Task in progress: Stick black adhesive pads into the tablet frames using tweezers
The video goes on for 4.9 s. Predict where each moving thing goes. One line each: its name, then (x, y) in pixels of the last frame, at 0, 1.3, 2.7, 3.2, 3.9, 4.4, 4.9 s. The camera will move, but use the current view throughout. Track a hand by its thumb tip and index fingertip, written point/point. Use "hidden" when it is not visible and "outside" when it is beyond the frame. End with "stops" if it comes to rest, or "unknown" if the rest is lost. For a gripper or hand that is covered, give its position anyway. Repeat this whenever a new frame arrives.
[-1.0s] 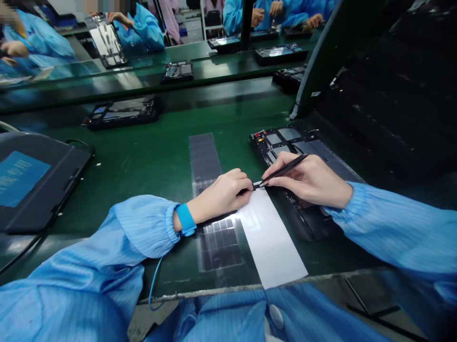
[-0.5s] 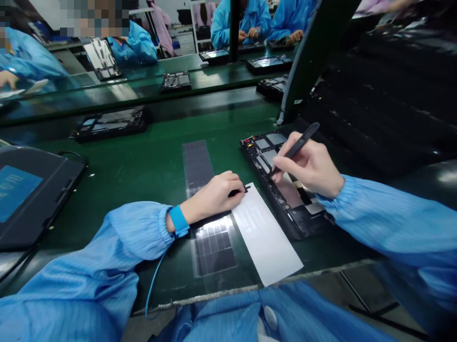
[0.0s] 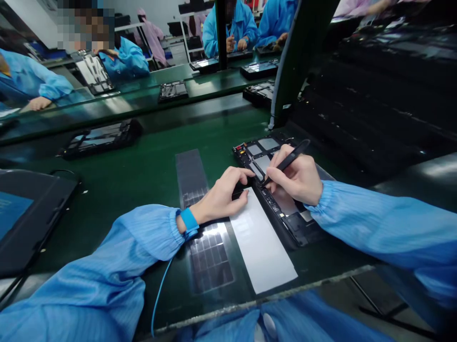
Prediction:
black tweezers: (287, 161) (283, 180) (202, 188) (261, 154) (266, 148) (268, 146) (269, 144)
left hand: (246, 194)/(245, 189) (245, 198)/(248, 198) (196, 211)/(195, 197) (245, 197)/(241, 187) (247, 205)/(250, 206) (240, 204)/(250, 207) (245, 210)/(256, 210)
right hand: (265, 171)/(276, 176) (262, 184)/(272, 185) (190, 194)/(194, 195) (254, 156)/(261, 163) (255, 151)/(262, 160) stops

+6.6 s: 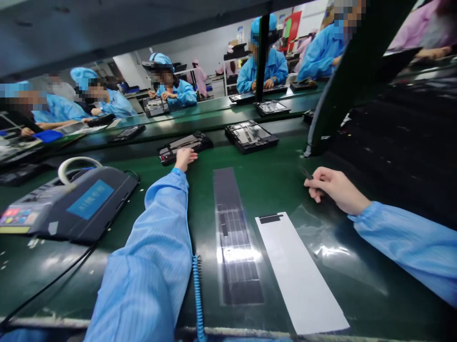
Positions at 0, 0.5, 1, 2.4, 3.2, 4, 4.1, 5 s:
black tweezers: (307, 176) (279, 133) hidden (299, 201) (338, 185) (336, 193) (335, 194) (242, 196)
black tablet frame: (251, 135) (246, 137) (256, 137) (334, 214) stops
left hand: (195, 144)/(195, 146) (243, 149)/(239, 151) (221, 136)/(232, 148) (266, 223)/(273, 223) (280, 201)/(284, 193) (283, 215)/(293, 207) (283, 215)/(293, 209) (224, 213)/(224, 204)
right hand: (304, 184)/(319, 181) (272, 140)/(272, 143) unknown

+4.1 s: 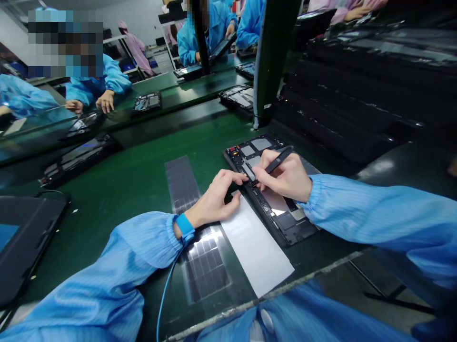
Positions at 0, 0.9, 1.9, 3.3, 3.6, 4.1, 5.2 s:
black tweezers: (274, 164) (190, 189) (184, 192) (252, 150) (253, 147) (254, 145) (272, 123)
black tablet frame: (275, 185) (275, 185) (275, 185) (275, 185) (275, 185) (275, 185) (291, 171)
left hand: (237, 196)/(243, 188) (181, 210)/(182, 199) (184, 215)/(184, 199) (240, 206)/(242, 214) (240, 203)/(246, 204) (240, 208)/(249, 208) (244, 133)/(218, 140)
right hand: (254, 172)/(266, 178) (178, 206)/(187, 203) (170, 203)/(180, 201) (241, 154)/(248, 161) (242, 151)/(248, 158) (242, 149)/(249, 157) (270, 129)/(273, 142)

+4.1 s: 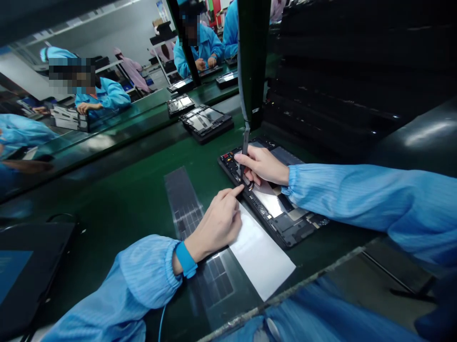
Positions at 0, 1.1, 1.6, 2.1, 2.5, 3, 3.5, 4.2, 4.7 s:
black tweezers: (244, 152) (260, 128) (252, 152) (230, 130) (199, 127) (236, 129) (324, 135) (384, 170) (236, 185)
black tablet frame: (273, 192) (268, 178) (176, 172) (105, 167) (90, 174) stops
black tablet frame: (206, 122) (206, 122) (206, 122) (206, 122) (178, 131) (194, 140) (259, 168) (271, 185) (259, 188)
left hand: (237, 214)/(245, 214) (231, 143)/(209, 151) unknown
right hand: (233, 157)/(242, 163) (259, 134)/(264, 146) (249, 159)/(254, 158) (229, 140)/(233, 142) (196, 132)/(200, 132) (209, 123)/(213, 130) (309, 145)/(313, 155) (354, 175)/(344, 176) (226, 205)/(228, 201)

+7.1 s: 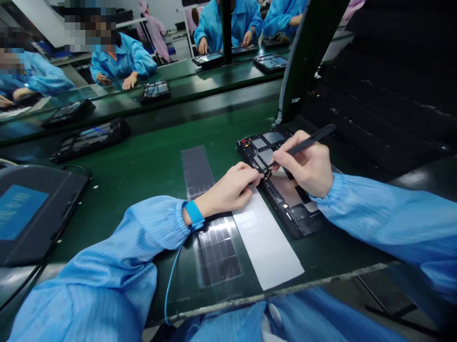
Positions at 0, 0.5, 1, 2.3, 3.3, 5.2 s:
black tweezers: (301, 146) (216, 180) (198, 177) (260, 142) (265, 137) (271, 188)
black tablet frame: (287, 181) (287, 181) (287, 181) (287, 181) (287, 181) (150, 129)
left hand: (245, 188)/(259, 188) (197, 198)/(198, 192) (192, 196)/(199, 188) (251, 194)/(247, 191) (245, 200)/(258, 204) (136, 130)/(138, 130)
right hand: (273, 153)/(283, 157) (204, 193)/(211, 192) (188, 187)/(193, 188) (252, 147)/(259, 154) (254, 143)/(258, 150) (255, 196)/(256, 196)

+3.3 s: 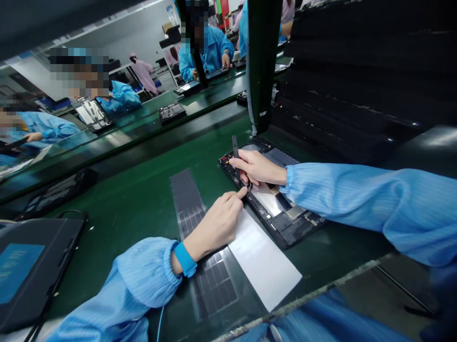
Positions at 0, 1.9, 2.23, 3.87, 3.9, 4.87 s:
black tweezers: (237, 156) (246, 205) (203, 267) (329, 192) (311, 171) (300, 183)
black tablet frame: (273, 192) (137, 165) (140, 164) (113, 170) stops
black tablet frame: hidden (229, 116) (229, 116) (229, 116) (229, 116) (237, 147)
left hand: (232, 219)/(243, 221) (124, 168)/(127, 167) (128, 169)/(139, 174) (240, 232)/(245, 213) stops
right hand: (229, 163)/(234, 168) (233, 216)/(236, 215) (213, 313)/(196, 247) (304, 195)/(312, 198) (295, 186)/(305, 191) unknown

